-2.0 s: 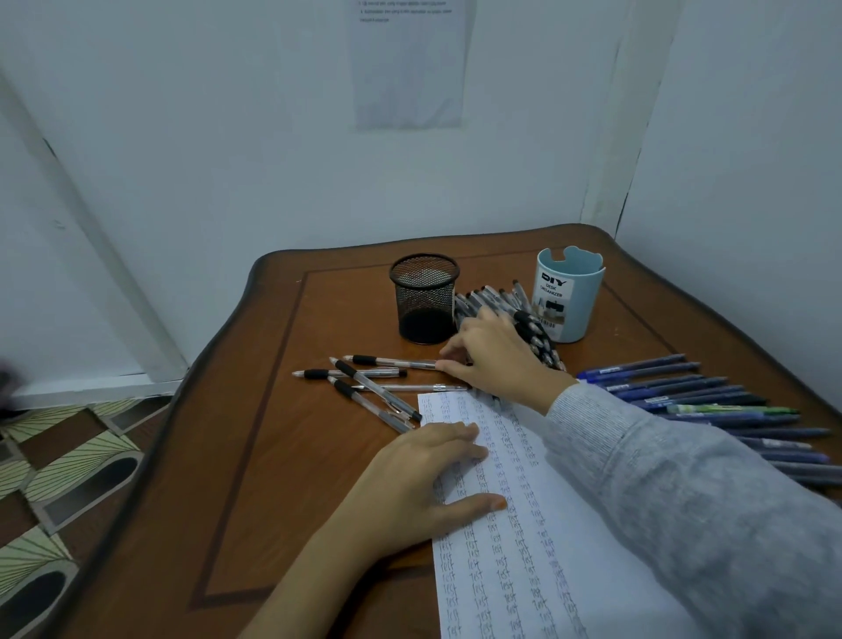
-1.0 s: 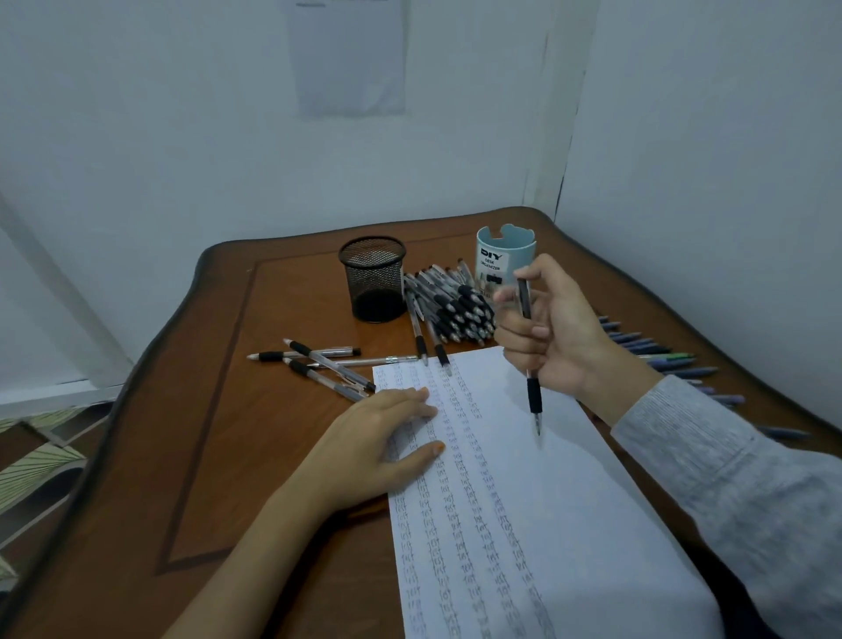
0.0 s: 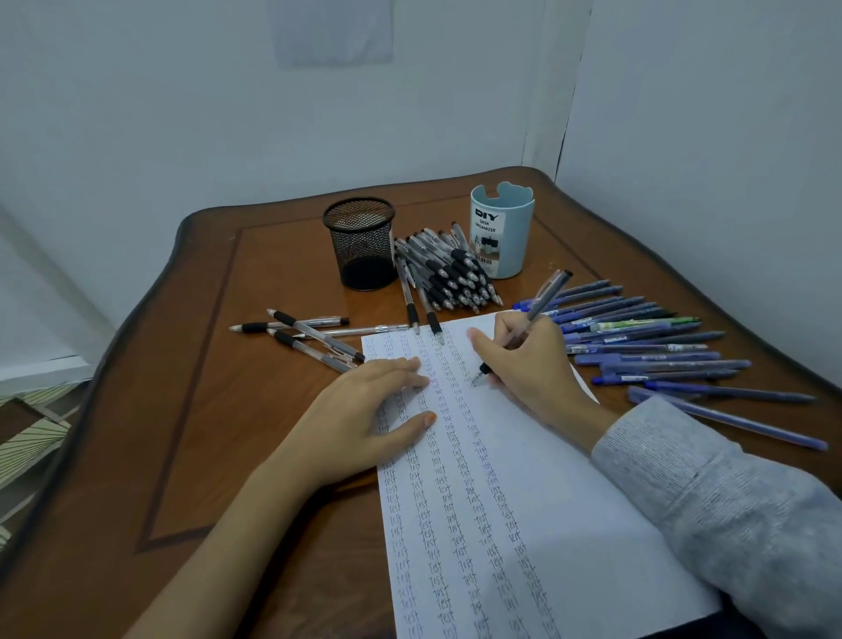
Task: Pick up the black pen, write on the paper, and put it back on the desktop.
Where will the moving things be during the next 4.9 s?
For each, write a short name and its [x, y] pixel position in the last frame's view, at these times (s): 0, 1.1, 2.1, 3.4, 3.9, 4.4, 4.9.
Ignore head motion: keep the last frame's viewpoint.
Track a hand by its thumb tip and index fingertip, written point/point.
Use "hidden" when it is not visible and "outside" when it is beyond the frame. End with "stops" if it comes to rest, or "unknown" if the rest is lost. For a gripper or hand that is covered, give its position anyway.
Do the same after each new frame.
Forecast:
black grip pen: [522, 325] [522, 330] [530, 313] [469, 239] [457, 241] hidden hidden
slim clear pen: [353, 332] [353, 332] [353, 332] [353, 332] [353, 332] [365, 313] [480, 281]
right hand: [471, 330]/[502, 358] [481, 344]/[495, 357] [483, 301]/[491, 332] [474, 238]/[479, 232] [447, 250]/[437, 252] [399, 302]/[403, 304] [512, 253]/[511, 250]

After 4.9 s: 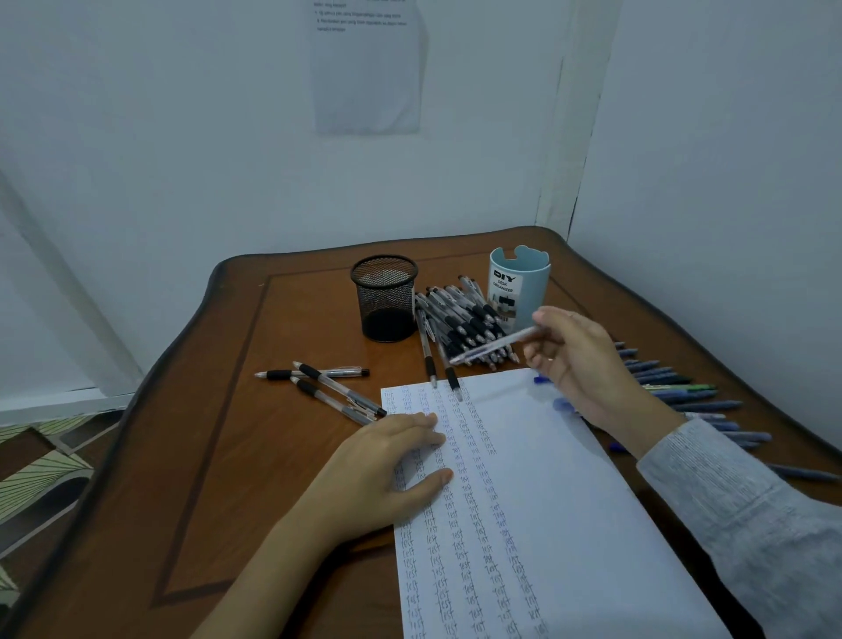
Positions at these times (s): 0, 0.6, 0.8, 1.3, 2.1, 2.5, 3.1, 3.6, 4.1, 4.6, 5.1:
slim clear pen: [500, 343] [526, 398] [532, 419] [534, 395] [544, 403] [538, 403] [536, 381] [558, 387] outside outside hidden
left hand: [452, 477]/[452, 435] [450, 477]/[453, 437] [450, 476]/[453, 436] [451, 475]/[453, 436] [461, 490]/[454, 437] [459, 490]/[453, 438] [459, 478]/[452, 440] [441, 477]/[431, 462] outside unknown
right hand: [531, 316]/[530, 314] [528, 354]/[490, 398] [504, 364]/[529, 397] [505, 368]/[535, 403] [492, 412]/[512, 436] [495, 421]/[515, 436] [476, 382]/[494, 410] [475, 384]/[475, 389] outside outside outside

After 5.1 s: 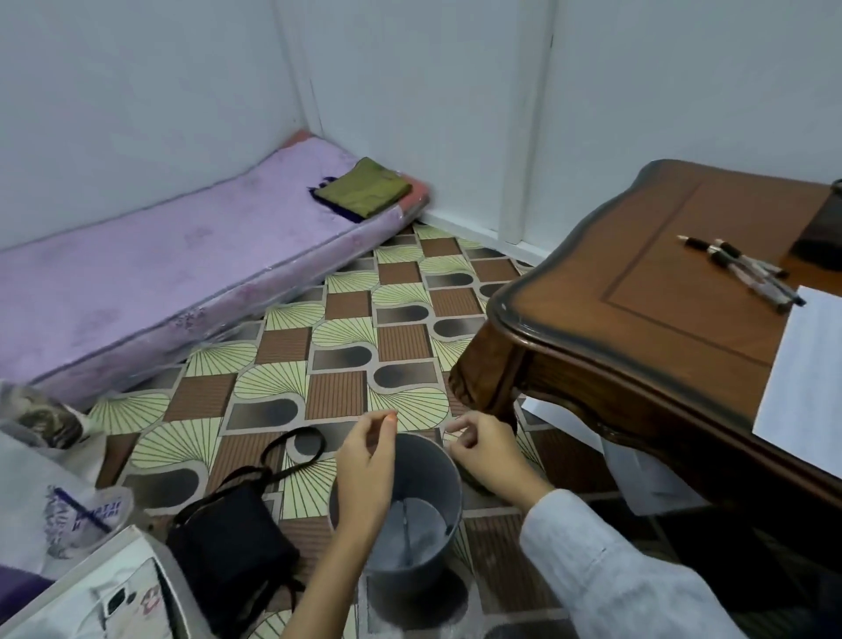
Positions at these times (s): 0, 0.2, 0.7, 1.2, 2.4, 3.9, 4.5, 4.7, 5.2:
black grip pen: [759, 271] [759, 271] [759, 271] [759, 271] outside outside outside stops
left hand: [391, 417]/[402, 411] [454, 345]/[468, 343] [701, 267]/[719, 269] [816, 323]/[801, 311] outside outside stops
right hand: [444, 441]/[446, 427] [487, 360]/[484, 349] [778, 275]/[761, 267] [813, 291]/[811, 292] outside outside outside outside outside

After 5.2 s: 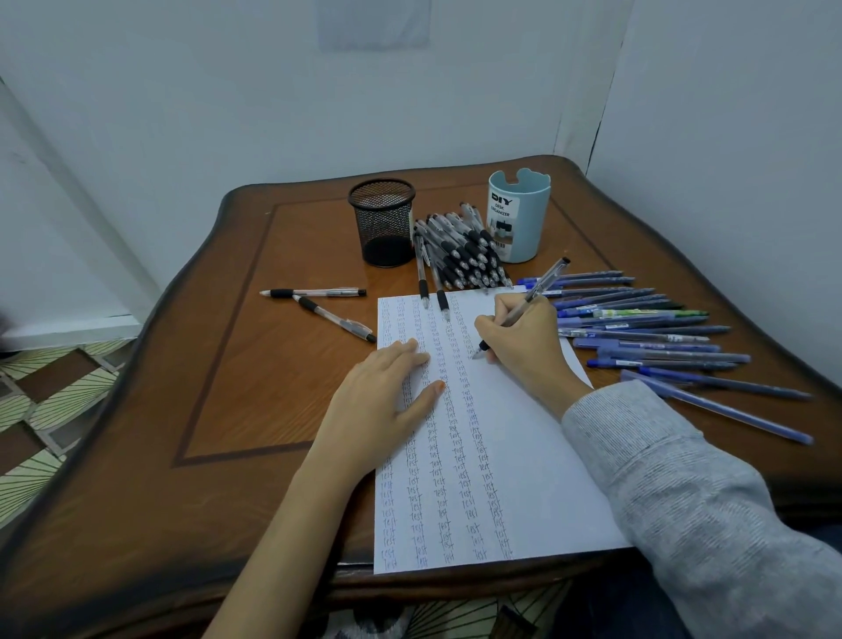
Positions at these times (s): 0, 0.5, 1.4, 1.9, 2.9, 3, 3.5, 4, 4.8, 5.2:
black grip pen: [522, 307] [524, 305] [501, 310] [480, 211] hidden hidden hidden hidden hidden hidden
black grip pen: [313, 292] [313, 292] [313, 292] [313, 292] [311, 291] [312, 291] [382, 248] [491, 282] [527, 299] [531, 306]
left hand: [442, 381]/[432, 346] [441, 382]/[432, 346] [439, 379]/[425, 345] [439, 377]/[425, 340] [440, 374]/[418, 336] [438, 375]/[417, 337] [437, 376]/[418, 339] [438, 378]/[416, 346] stops
right hand: [484, 320]/[493, 331] [488, 320]/[500, 329] [494, 279]/[489, 300] [485, 222]/[491, 209] [357, 287]/[356, 280] [354, 291]/[352, 283] [395, 234]/[398, 236] [479, 211]/[475, 199] [481, 288]/[486, 306] [471, 291]/[504, 330]

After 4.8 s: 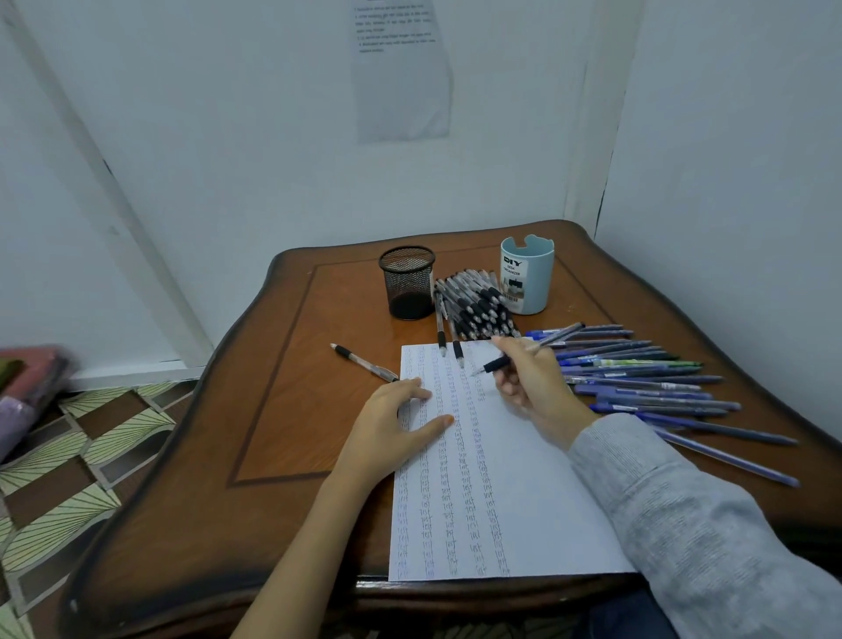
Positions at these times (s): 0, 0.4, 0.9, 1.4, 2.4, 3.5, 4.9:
black grip pen: [529, 349] [531, 355] [523, 361] [526, 361] [536, 355] [503, 317] hidden
left hand: [450, 417]/[435, 392] [450, 419]/[436, 392] [450, 418]/[434, 389] [450, 419]/[435, 389] [451, 418]/[436, 390] [449, 418]/[438, 395] [378, 415]/[369, 392]
right hand: [489, 339]/[494, 355] [480, 342]/[509, 376] [492, 375]/[507, 383] [494, 374]/[505, 381] [498, 360]/[510, 375] [503, 327]/[493, 307] [389, 376]/[398, 369]

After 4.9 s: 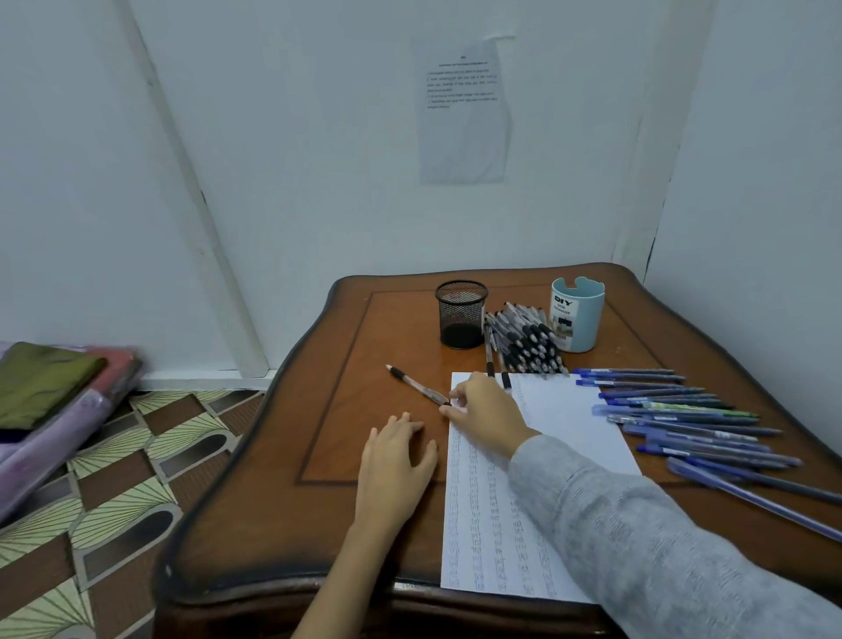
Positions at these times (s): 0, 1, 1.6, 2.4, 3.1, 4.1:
black grip pen: [420, 387] [593, 390] [590, 392] [581, 394] stops
left hand: [431, 434]/[423, 412] [438, 444]/[436, 418] [436, 425]/[431, 437] [500, 440]/[500, 420] stops
right hand: [441, 399]/[448, 393] [592, 323]/[562, 316] [597, 360]/[557, 391] [543, 382]/[566, 410] [553, 405]/[566, 413] [556, 404]/[574, 413]

